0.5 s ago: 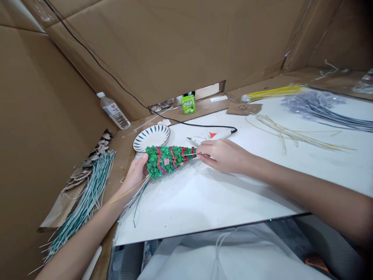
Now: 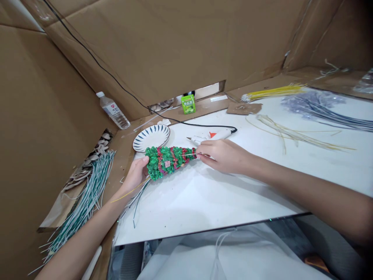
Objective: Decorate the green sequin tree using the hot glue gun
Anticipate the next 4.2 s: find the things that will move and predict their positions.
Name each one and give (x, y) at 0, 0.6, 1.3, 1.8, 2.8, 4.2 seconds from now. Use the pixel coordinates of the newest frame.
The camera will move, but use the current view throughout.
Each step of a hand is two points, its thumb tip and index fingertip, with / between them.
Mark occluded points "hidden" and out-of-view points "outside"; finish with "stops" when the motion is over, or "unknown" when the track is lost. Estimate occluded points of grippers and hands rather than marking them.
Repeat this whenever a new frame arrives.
green sequin tree with red garland: (167, 161) (167, 161) (167, 161) (167, 161) (170, 163) (173, 167)
wooden-handled awl: (197, 155) (197, 155) (197, 155) (199, 151) (199, 151) (201, 148)
left hand: (150, 157)/(156, 159) (150, 157)/(156, 158) (150, 158)/(157, 158) (150, 157)/(157, 157) (150, 160)/(155, 166) (150, 158)/(154, 169)

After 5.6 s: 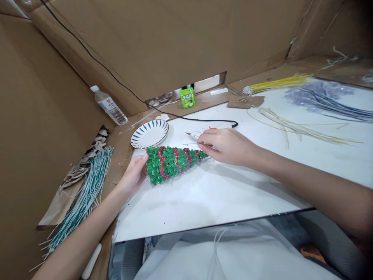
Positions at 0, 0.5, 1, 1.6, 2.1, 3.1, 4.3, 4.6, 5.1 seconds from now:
green sequin tree with red garland: (170, 163) (172, 165) (173, 169) (175, 160) (177, 157) (179, 166) (178, 162) stops
left hand: (149, 156)/(156, 161) (152, 167)/(154, 170) (154, 184)/(154, 183) (162, 180)/(164, 177) (166, 179)/(163, 179) (167, 184)/(160, 189) (166, 182)/(170, 182) (167, 182)/(169, 181) (166, 186)/(161, 188)

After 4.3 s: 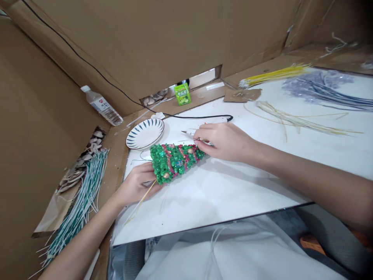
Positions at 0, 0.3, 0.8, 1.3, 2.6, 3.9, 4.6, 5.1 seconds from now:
wooden-handled awl: (196, 140) (196, 140) (197, 139) (196, 139) (243, 111) (251, 127) stops
thin yellow wire strand: hidden hidden hidden hidden hidden hidden (256, 77) (204, 113)
left hand: (162, 183)/(166, 182) (163, 182)/(165, 181) (161, 187)/(158, 189) (169, 197)/(163, 189) (151, 172)/(154, 168) (138, 155)/(142, 152) (140, 156)/(144, 153) (151, 164)/(156, 167)
right hand: (199, 141)/(197, 143) (199, 141)/(197, 143) (198, 141)/(197, 142) (198, 140)/(197, 142) (249, 115)/(246, 115) (256, 107)/(263, 106) (256, 81)/(255, 78) (208, 89)/(205, 95)

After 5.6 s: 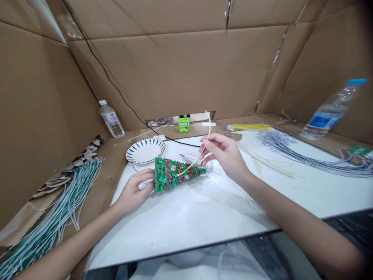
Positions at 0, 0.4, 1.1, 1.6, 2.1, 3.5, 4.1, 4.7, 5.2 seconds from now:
thin yellow wire strand: (203, 149) (204, 153) (204, 162) (221, 197) (216, 207) (218, 196) (216, 197) (207, 203) (197, 202)
left hand: (155, 181)/(162, 183) (155, 182)/(162, 183) (156, 182)/(162, 184) (157, 182)/(164, 182) (156, 182)/(164, 182) (155, 187)/(163, 193) (157, 189)/(169, 192) (155, 191)/(163, 198) (155, 189)/(163, 196)
right hand: (205, 140)/(201, 143) (205, 151)/(201, 150) (204, 166)/(197, 163) (189, 178)/(185, 178) (187, 180)/(181, 180) (187, 180)/(182, 178) (190, 183)/(185, 182) (191, 190)/(184, 191) (187, 190)/(181, 191)

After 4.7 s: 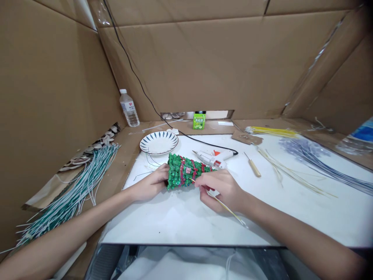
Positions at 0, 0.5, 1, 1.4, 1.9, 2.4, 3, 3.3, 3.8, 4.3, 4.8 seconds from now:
thin yellow wire strand: (221, 204) (210, 201) (213, 202) (213, 203) (198, 191) stops
left hand: (167, 183)/(174, 191) (166, 181)/(174, 189) (167, 176)/(172, 182) (170, 176)/(173, 180) (168, 176)/(173, 176) (166, 175)/(170, 177) (165, 175)/(168, 179) stops
right hand: (204, 188)/(197, 188) (200, 188)/(194, 188) (205, 192)/(205, 199) (203, 190)/(204, 196) (200, 199)/(197, 199) (198, 192)/(202, 193) (200, 191)/(206, 196) (207, 186)/(206, 186) (206, 183)/(202, 186) (208, 185)/(203, 187) (208, 184)/(204, 190)

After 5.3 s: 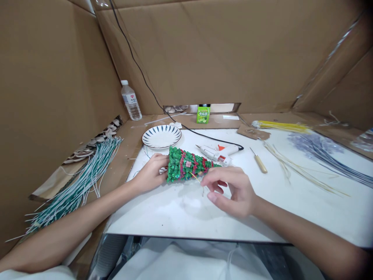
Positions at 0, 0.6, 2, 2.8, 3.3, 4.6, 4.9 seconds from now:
thin yellow wire strand: (201, 184) (201, 184) (199, 182) (196, 180) (196, 179) (192, 175) (190, 176)
left hand: (166, 172)/(172, 173) (167, 171)/(171, 174) (166, 172)/(171, 174) (167, 170)/(175, 169) (173, 171)/(174, 170) (164, 168)/(169, 167) (168, 168)/(175, 166)
right hand: (209, 197)/(204, 188) (212, 176)/(212, 185) (200, 210)/(202, 191) (200, 190)/(200, 190) (202, 184)/(206, 188) (202, 183)/(198, 180) (202, 185)/(196, 185)

